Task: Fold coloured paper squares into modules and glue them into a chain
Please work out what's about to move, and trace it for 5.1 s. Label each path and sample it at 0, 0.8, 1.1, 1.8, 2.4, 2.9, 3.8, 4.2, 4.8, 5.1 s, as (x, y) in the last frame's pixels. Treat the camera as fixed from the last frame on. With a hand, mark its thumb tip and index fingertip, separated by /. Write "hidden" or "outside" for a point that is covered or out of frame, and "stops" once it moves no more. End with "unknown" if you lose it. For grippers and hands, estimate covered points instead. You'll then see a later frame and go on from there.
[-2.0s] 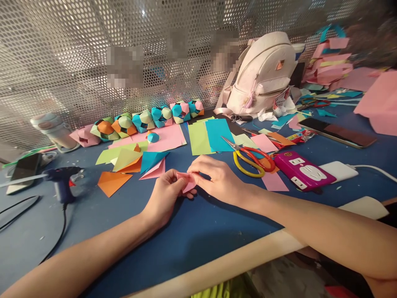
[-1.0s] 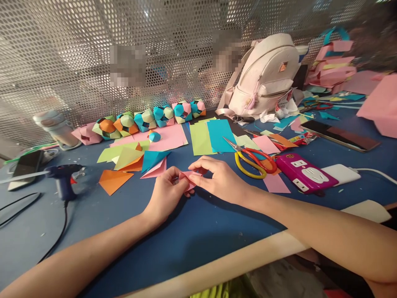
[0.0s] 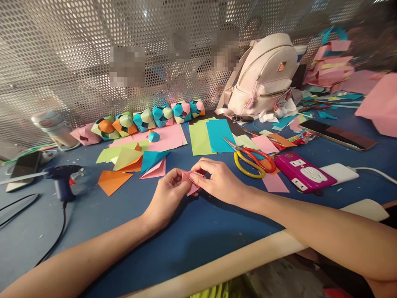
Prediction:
left hand: (194, 179)/(192, 182) (192, 173)/(194, 169) (192, 174)/(192, 171) (187, 171)/(188, 179) (187, 171)/(190, 174) (187, 173)/(189, 172) (188, 173)/(191, 176) (192, 175)/(192, 177) (191, 180)/(187, 182) (192, 183)/(189, 185)
right hand: (193, 174)/(195, 181) (194, 171)/(190, 171) (194, 168)/(193, 171) (193, 176)/(191, 178) (197, 176)/(190, 179) (193, 173)/(193, 177) (193, 175)/(195, 180) (194, 172)/(196, 179) (194, 178)/(198, 183) (195, 176)/(201, 184)

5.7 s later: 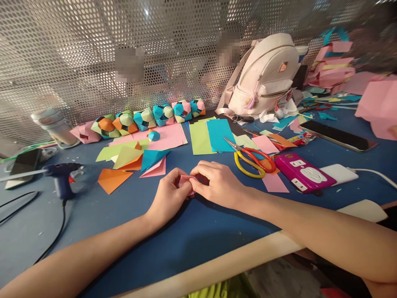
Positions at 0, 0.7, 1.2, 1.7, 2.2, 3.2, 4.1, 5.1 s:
left hand: (191, 182)/(189, 184) (188, 178)/(187, 179) (188, 174)/(183, 175) (190, 170)/(194, 171) (190, 169)/(193, 173) (189, 171)/(192, 172) (189, 174)/(189, 182) (184, 170)/(184, 175)
right hand: (191, 178)/(195, 183) (193, 169)/(194, 174) (191, 175)/(194, 178) (196, 168)/(196, 177) (193, 170)/(192, 177) (193, 169)/(192, 176) (192, 173)/(195, 182) (191, 173)/(193, 180)

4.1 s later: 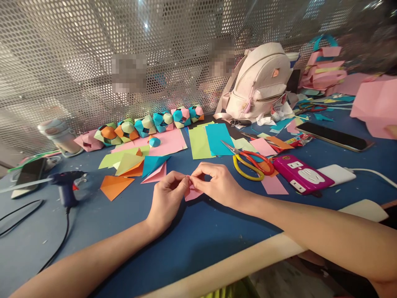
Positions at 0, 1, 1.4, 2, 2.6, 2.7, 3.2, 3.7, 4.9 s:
small pink folded paper module: (193, 190) (189, 187) (188, 184) (190, 182) (188, 183) (188, 183) (189, 184) (188, 188) (187, 183)
left hand: (189, 179)/(190, 186) (184, 175)/(184, 180) (185, 174)/(185, 177) (190, 175)/(189, 181) (190, 176)/(188, 184) (190, 176)/(187, 184) (189, 175)/(191, 179) (185, 176)/(185, 184) (186, 184)/(184, 182)
right hand: (192, 177)/(194, 186) (191, 178)/(193, 185) (191, 180)/(196, 188) (194, 178)/(203, 187) (194, 181)/(205, 188) (194, 181)/(205, 188) (194, 181)/(204, 188) (194, 184)/(202, 190) (191, 177)/(196, 186)

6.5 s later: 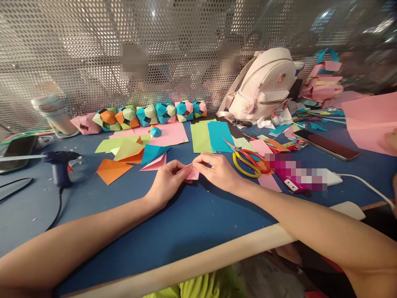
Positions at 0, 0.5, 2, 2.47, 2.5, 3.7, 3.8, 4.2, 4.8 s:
small pink folded paper module: (192, 172) (192, 171) (187, 171) (186, 171) (186, 171) (195, 155) (196, 152) (190, 153) (193, 154)
blue paper square: (154, 152) (154, 152) (154, 152) (154, 152) (154, 152) (154, 152) (154, 152) (159, 149) (159, 140)
left hand: (193, 167)/(187, 175) (193, 164)/(190, 171) (190, 166)/(189, 167) (188, 164)/(187, 166) (188, 164)/(187, 167) (181, 160)/(181, 156) (174, 155)/(175, 154) (162, 147)/(161, 145) (153, 138)/(152, 144)
right hand: (196, 163)/(194, 169) (195, 163)/(196, 170) (193, 168)/(196, 174) (191, 169)/(199, 175) (192, 169)/(200, 176) (201, 154)/(207, 163) (202, 152)/(208, 161) (207, 142)/(207, 150) (204, 162)/(194, 162)

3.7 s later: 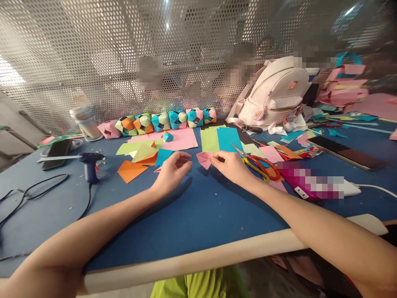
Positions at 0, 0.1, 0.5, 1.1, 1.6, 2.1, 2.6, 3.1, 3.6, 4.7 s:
blue paper square: (164, 156) (164, 156) (173, 153) (173, 144) (182, 145) (209, 165) (205, 167) (204, 174) (207, 178) (202, 182)
left hand: (192, 163)/(191, 160) (185, 158)/(186, 157) (175, 151)/(174, 149) (167, 143)/(166, 148) (176, 144)/(177, 145) (197, 185)/(204, 188) (197, 161)/(194, 160) (199, 173)/(201, 169) (193, 177)/(198, 170) (191, 177)/(191, 179)
right hand: (210, 158)/(215, 167) (212, 156)/(216, 165) (216, 147)/(216, 155) (213, 166)/(203, 166) (210, 152)/(203, 158) (209, 155)/(219, 160) (209, 157)/(223, 163) (210, 174)/(210, 173) (214, 174)/(217, 174) (212, 180)/(205, 184)

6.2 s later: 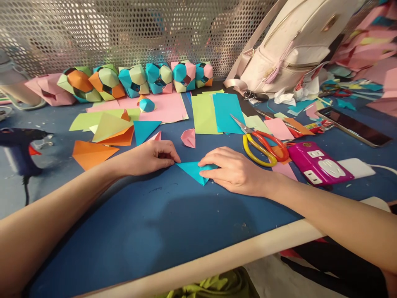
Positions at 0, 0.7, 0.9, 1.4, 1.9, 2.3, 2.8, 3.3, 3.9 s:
blue paper square: (197, 171) (198, 171) (198, 171) (197, 170) (198, 170) (206, 168) (203, 168) (201, 174) (202, 170)
left hand: (175, 163)/(179, 165) (179, 163)/(178, 166) (179, 163)/(178, 166) (179, 162)/(179, 165) (176, 159)/(180, 163) (208, 200)/(207, 173) (201, 193)/(195, 175) (208, 198)/(198, 180) (204, 197)/(191, 179)
right hand: (211, 172)/(203, 178) (209, 172)/(203, 178) (209, 172)/(202, 178) (212, 178)/(205, 178) (213, 178)/(209, 179) (213, 181)/(210, 185) (213, 180)/(210, 183) (211, 171)/(196, 162) (208, 187)/(214, 159)

